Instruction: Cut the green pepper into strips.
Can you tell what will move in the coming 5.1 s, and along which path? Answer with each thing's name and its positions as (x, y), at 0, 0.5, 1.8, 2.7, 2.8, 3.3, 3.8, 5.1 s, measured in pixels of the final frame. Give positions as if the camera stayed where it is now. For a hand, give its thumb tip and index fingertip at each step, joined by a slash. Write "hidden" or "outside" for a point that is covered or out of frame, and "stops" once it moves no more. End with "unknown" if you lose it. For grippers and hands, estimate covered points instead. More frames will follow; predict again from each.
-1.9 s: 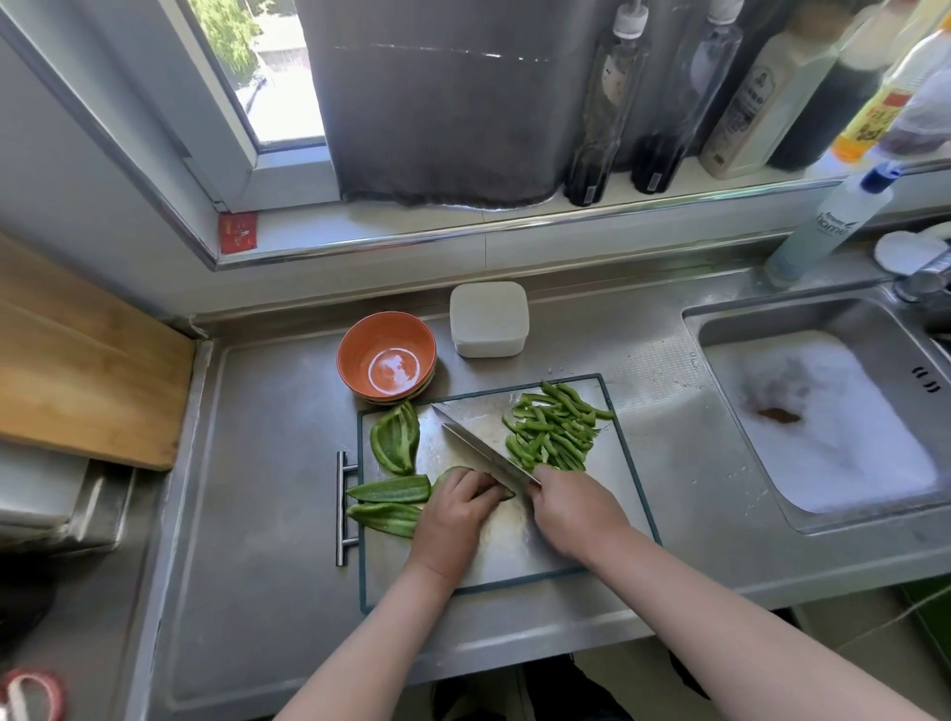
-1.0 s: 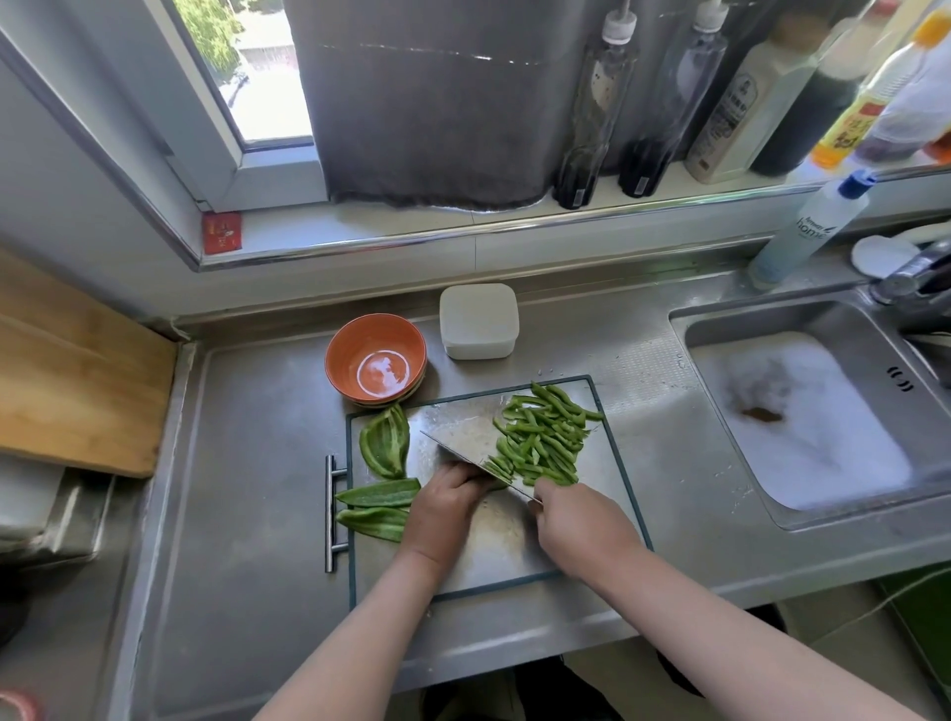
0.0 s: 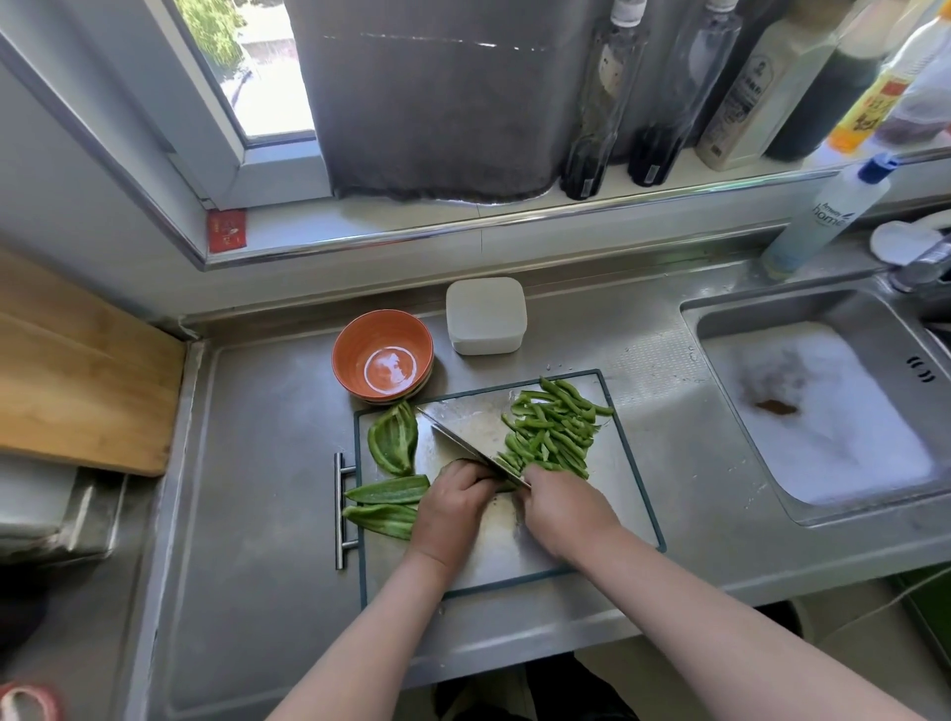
right hand: (535, 489)/(533, 498) (538, 479)/(540, 489) (552, 503)/(549, 507) (525, 487)/(521, 490) (535, 490)/(533, 496) (539, 495)/(535, 498) (555, 515)/(550, 513) (533, 499)/(529, 502)

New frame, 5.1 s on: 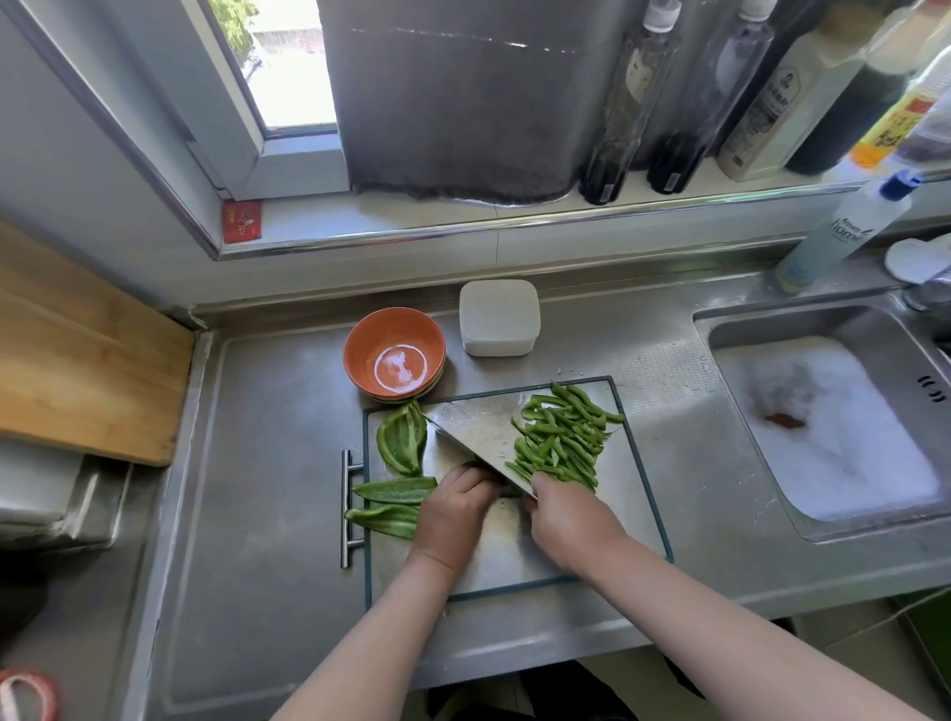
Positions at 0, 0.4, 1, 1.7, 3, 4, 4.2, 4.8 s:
steel kitchen knife: (481, 453) (474, 447) (478, 470) (485, 472) (477, 449) (492, 456) (476, 473) (485, 475)
right hand: (543, 504)/(539, 508) (529, 488)/(529, 498) (544, 508)/(541, 508) (565, 520)/(551, 513) (532, 494)/(527, 501) (555, 497)/(549, 499) (552, 518)/(540, 512) (569, 526)/(553, 524)

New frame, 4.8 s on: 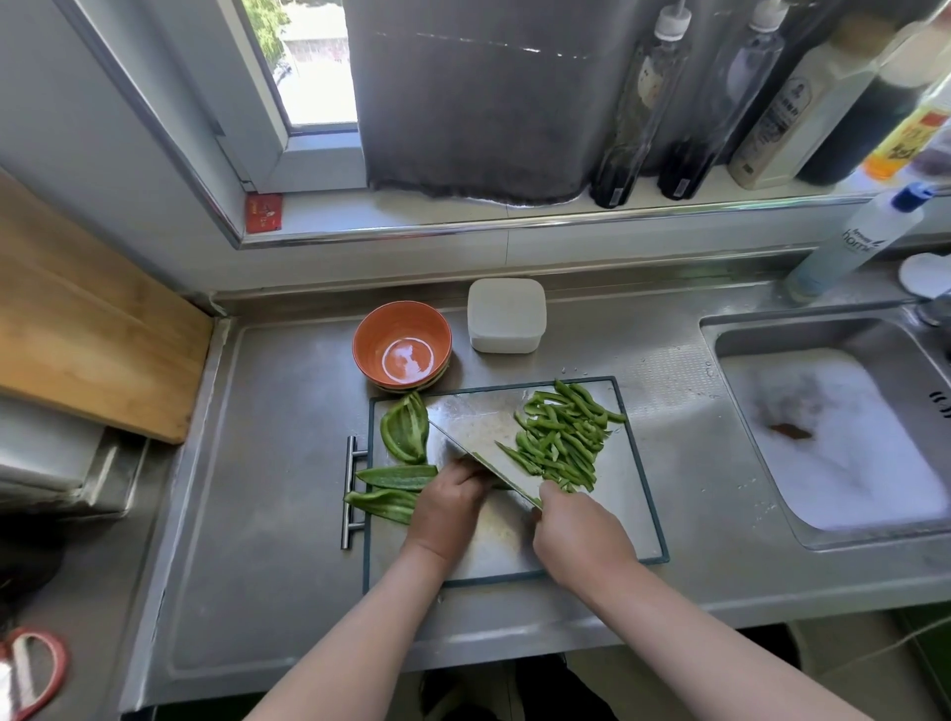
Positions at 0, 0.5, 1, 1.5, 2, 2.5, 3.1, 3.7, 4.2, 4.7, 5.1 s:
steel kitchen knife: (484, 464) (481, 450) (470, 437) (493, 430) (474, 464) (480, 467) (479, 452) (482, 450) (492, 453) (501, 491) (520, 484)
green pepper piece: (498, 483) (500, 483) (498, 481) (502, 483) hidden hidden (490, 477) (490, 478) (479, 479) hidden hidden
left hand: (489, 493)/(495, 481) (491, 487)/(495, 480) (490, 482)/(494, 481) (489, 485)/(499, 480) (468, 507)/(485, 480) (473, 493)/(486, 477) (478, 479)/(481, 479) (475, 480)/(478, 477) (460, 463)/(466, 463) (535, 462)/(535, 448) (522, 443)/(552, 451)
right hand: (564, 518)/(549, 515) (540, 497)/(530, 501) (525, 484)/(517, 487) (537, 474)/(536, 481) (544, 512)/(532, 503) (554, 514)/(540, 507) (542, 501)/(531, 503) (541, 500)/(531, 505) (560, 481)/(562, 478) (596, 531)/(578, 503) (609, 479)/(590, 464)

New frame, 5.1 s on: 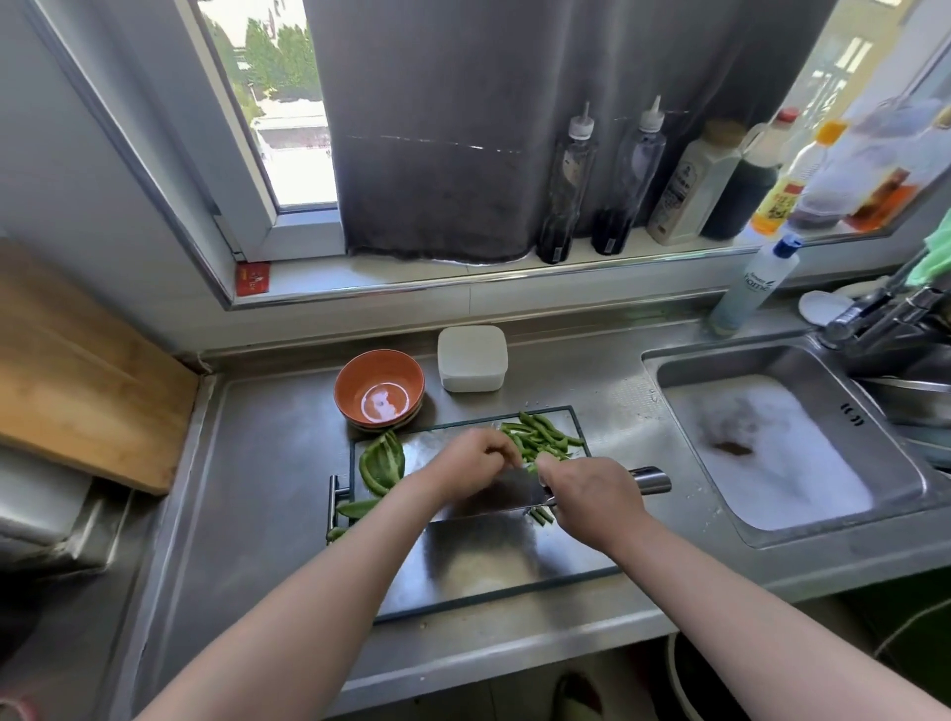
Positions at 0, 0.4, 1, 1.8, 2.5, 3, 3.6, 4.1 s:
steel kitchen knife: (490, 498) (494, 496) (515, 437) (514, 449) (496, 452) (482, 460) (475, 485) (476, 485)
green pepper piece: hidden hidden (460, 499) (467, 509) (472, 518) (463, 517) (479, 506) (486, 512)
left hand: (490, 464)/(517, 468) (476, 461)/(516, 450) (417, 449)/(430, 442) (476, 481)/(479, 480) (464, 503)/(461, 497) (426, 500)/(444, 486) (466, 516)/(471, 512) (468, 520)/(468, 521)
right hand: (566, 487)/(549, 475) (561, 475)/(542, 469) (565, 463)/(574, 468) (552, 474)/(573, 488) (535, 479)/(549, 496) (520, 485)/(535, 500) (525, 507)/(522, 514) (526, 508)/(530, 532)

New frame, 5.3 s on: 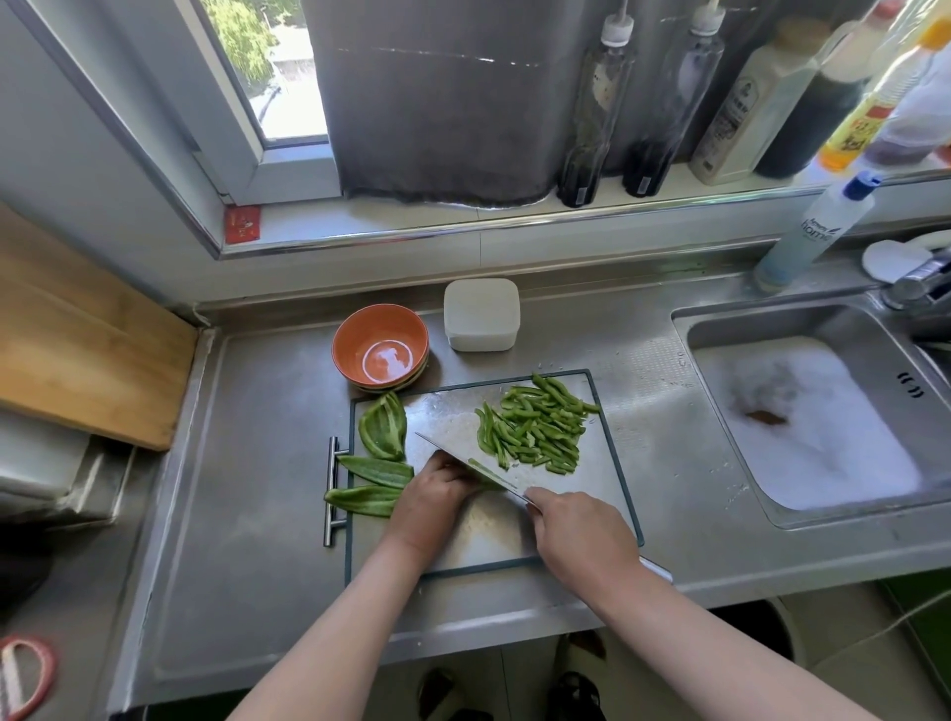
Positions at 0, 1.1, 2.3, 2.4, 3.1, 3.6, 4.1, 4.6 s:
steel kitchen knife: (475, 468) (471, 461) (464, 471) (466, 472) (470, 467) (458, 458) (465, 446) (461, 473)
right hand: (537, 499)/(527, 498) (540, 501)/(530, 508) (530, 504)/(525, 509) (536, 507)/(528, 511) (542, 499)/(537, 504) (527, 489)/(518, 494) (518, 478)/(516, 491) (530, 508)/(529, 516)

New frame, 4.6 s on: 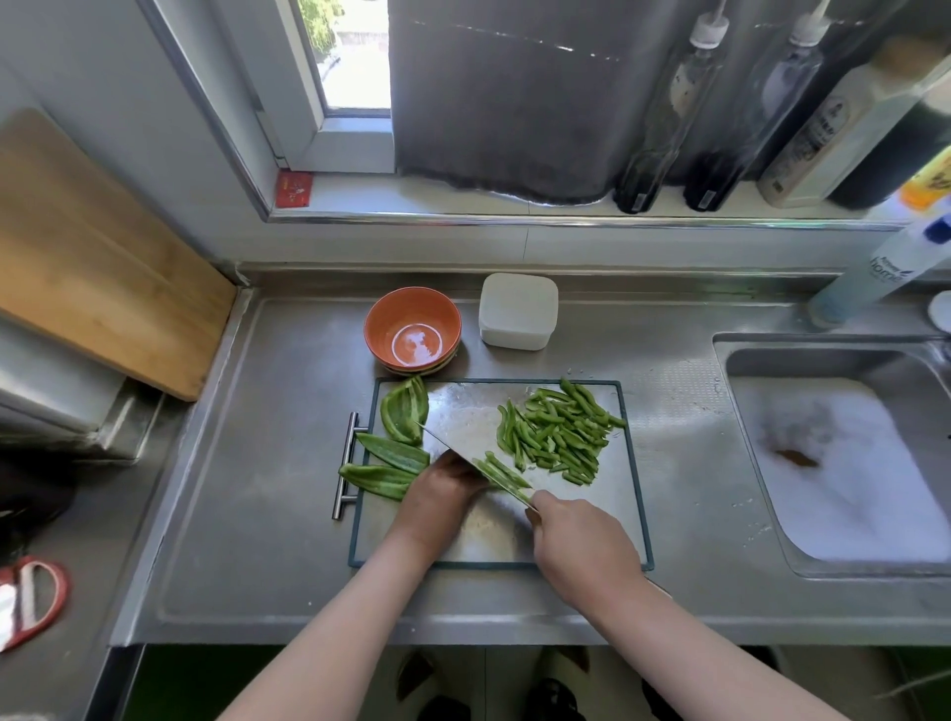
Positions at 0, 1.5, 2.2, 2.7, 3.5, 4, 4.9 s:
right hand: (544, 515)/(542, 523) (541, 499)/(534, 504) (532, 504)/(536, 519) (542, 517)/(540, 525) (541, 511)/(533, 517) (532, 501)/(533, 518) (537, 518)/(534, 530)

